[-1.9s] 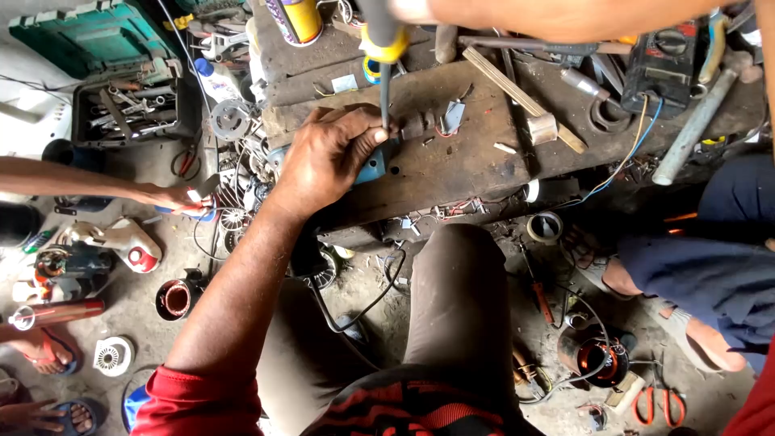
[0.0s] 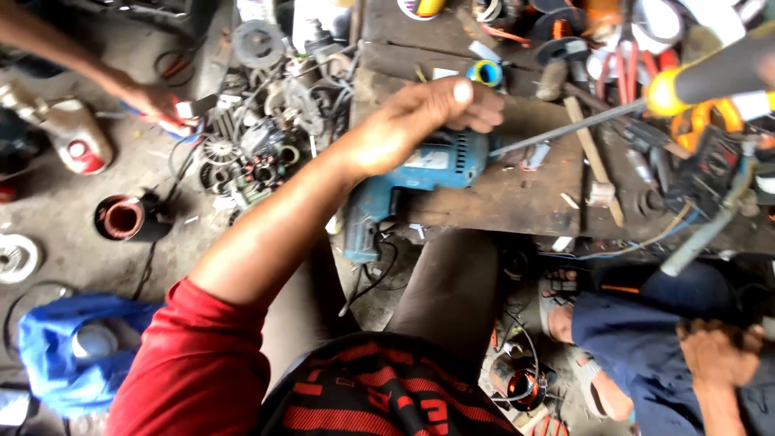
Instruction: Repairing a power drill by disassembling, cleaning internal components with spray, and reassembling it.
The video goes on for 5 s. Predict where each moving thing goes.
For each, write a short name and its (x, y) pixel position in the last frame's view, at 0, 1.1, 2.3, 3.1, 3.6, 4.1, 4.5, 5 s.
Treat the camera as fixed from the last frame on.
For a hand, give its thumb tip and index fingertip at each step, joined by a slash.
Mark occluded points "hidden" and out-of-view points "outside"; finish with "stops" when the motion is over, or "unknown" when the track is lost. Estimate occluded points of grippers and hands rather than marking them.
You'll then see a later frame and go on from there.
blue power drill: (418, 170) (418, 170) (421, 174) (426, 155) (415, 173) (398, 178) (404, 175) (411, 167)
long screwdriver with yellow and black handle: (648, 101) (711, 230) (675, 244) (598, 182) (598, 175) (627, 153) (577, 164) (556, 178)
left hand: (463, 95)/(501, 107) (383, 45)/(460, 59) (451, 194)/(476, 135) (451, 178)/(464, 114) (415, 185)/(423, 126) (388, 182)/(370, 110) (399, 191)/(383, 112) (397, 182)/(386, 103)
right hand: (759, 326)/(736, 349) (765, 346)/(742, 354) (762, 342)/(735, 345) outside/(769, 361) (579, 176)/(577, 162) (596, 150)/(595, 142) (564, 160)/(557, 145) (544, 177)/(537, 161)

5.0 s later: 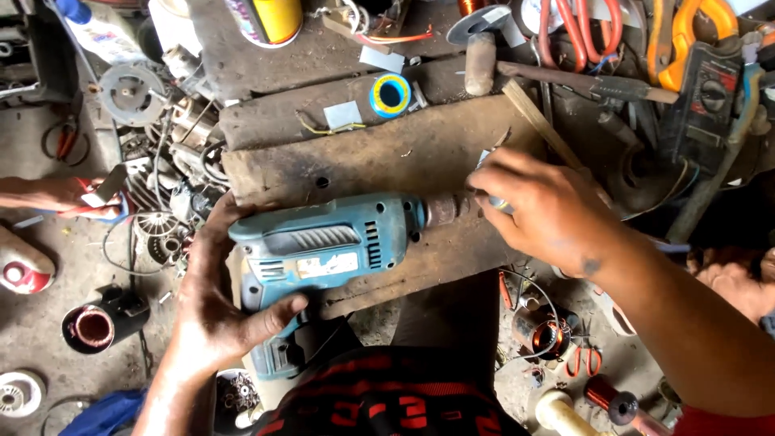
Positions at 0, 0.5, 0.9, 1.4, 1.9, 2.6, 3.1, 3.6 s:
blue power drill: (321, 252) (325, 258) (319, 262) (314, 260) (313, 261) (313, 258) (304, 258) (272, 311)
long screwdriver with yellow and black handle: (499, 202) (540, 194) (429, 201) (415, 217) (413, 222) (407, 214) (635, 204) (618, 176)
small metal screw: (462, 206) (459, 209) (434, 211) (403, 215) (374, 218) (371, 212) (369, 208) hidden
left hand: (297, 307)/(248, 212) (305, 311)/(256, 219) (313, 310)/(256, 223) (310, 304)/(249, 216) (306, 304)/(249, 215) (301, 305)/(256, 217) (300, 311)/(236, 199) (365, 235)/(404, 211)
right hand: (484, 203)/(471, 187) (482, 214)/(473, 201) (400, 221)/(392, 220) (385, 220)/(372, 214) (397, 225)/(389, 217) (381, 211)/(391, 209) (642, 149)/(629, 136) outside

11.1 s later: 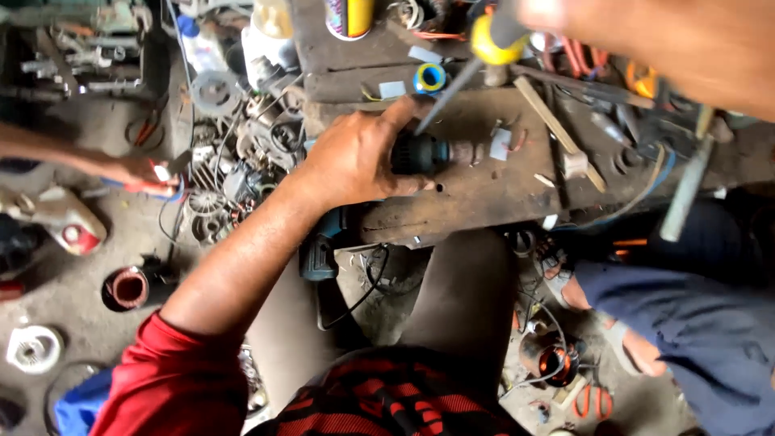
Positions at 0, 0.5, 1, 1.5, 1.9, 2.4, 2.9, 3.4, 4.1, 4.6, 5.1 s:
blue power drill: (400, 160) (345, 156) (354, 170) (363, 159) (371, 158) (378, 159) (376, 151) (376, 149) (384, 155) (377, 150) (375, 148)
long screwdriver with yellow and black handle: hidden (629, 47) outside outside outside outside outside outside outside outside outside
left hand: (428, 189)/(420, 102) (336, 209)/(290, 188) (360, 226)/(309, 204) (363, 197)/(328, 193) (371, 186)/(335, 188) (375, 188)/(344, 187) (372, 182)/(342, 180) (375, 182)/(343, 175) (382, 188)/(354, 174) (374, 179)/(349, 166) (368, 178)/(344, 165)

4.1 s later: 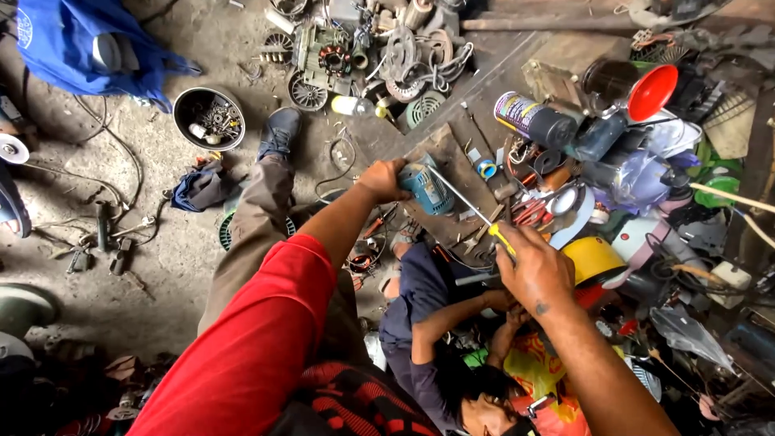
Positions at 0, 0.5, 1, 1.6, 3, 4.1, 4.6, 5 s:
long screwdriver with yellow and black handle: (482, 217) (454, 195) (477, 194) (482, 201) (478, 197) (478, 207) (480, 205) (456, 234)
right hand: (500, 251)/(498, 226) (466, 222)/(466, 219) (507, 221)/(495, 200) (510, 224)/(515, 206) (505, 227)/(513, 201) (492, 241)/(497, 207) (489, 223)/(492, 207) (468, 259)/(461, 235)

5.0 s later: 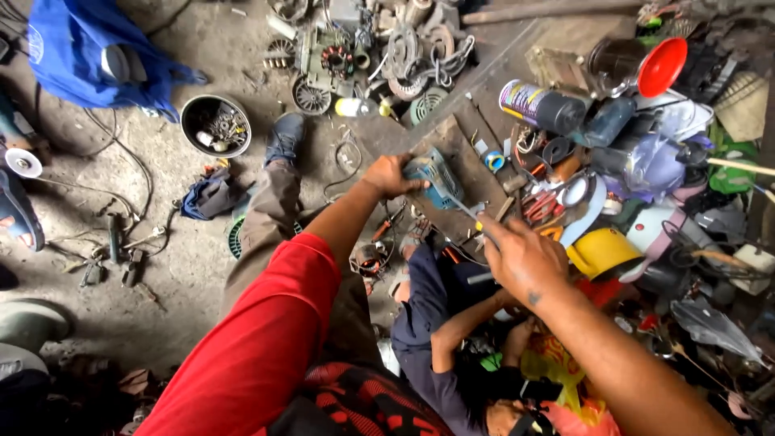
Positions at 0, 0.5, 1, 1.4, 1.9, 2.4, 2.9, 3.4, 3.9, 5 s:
long screwdriver with yellow and black handle: (475, 220) (462, 195) (474, 198) (481, 207) (501, 256) (491, 246) (483, 258) (489, 257) (486, 263) (482, 255)
right hand: (489, 244)/(479, 222) (483, 223)/(469, 202) (495, 227)/(475, 203) (487, 230)/(483, 208) (520, 282)/(507, 261) (505, 275)/(501, 263) (493, 278)/(489, 262) (497, 287)/(499, 266) (498, 280)/(498, 265) (488, 304)/(485, 268)

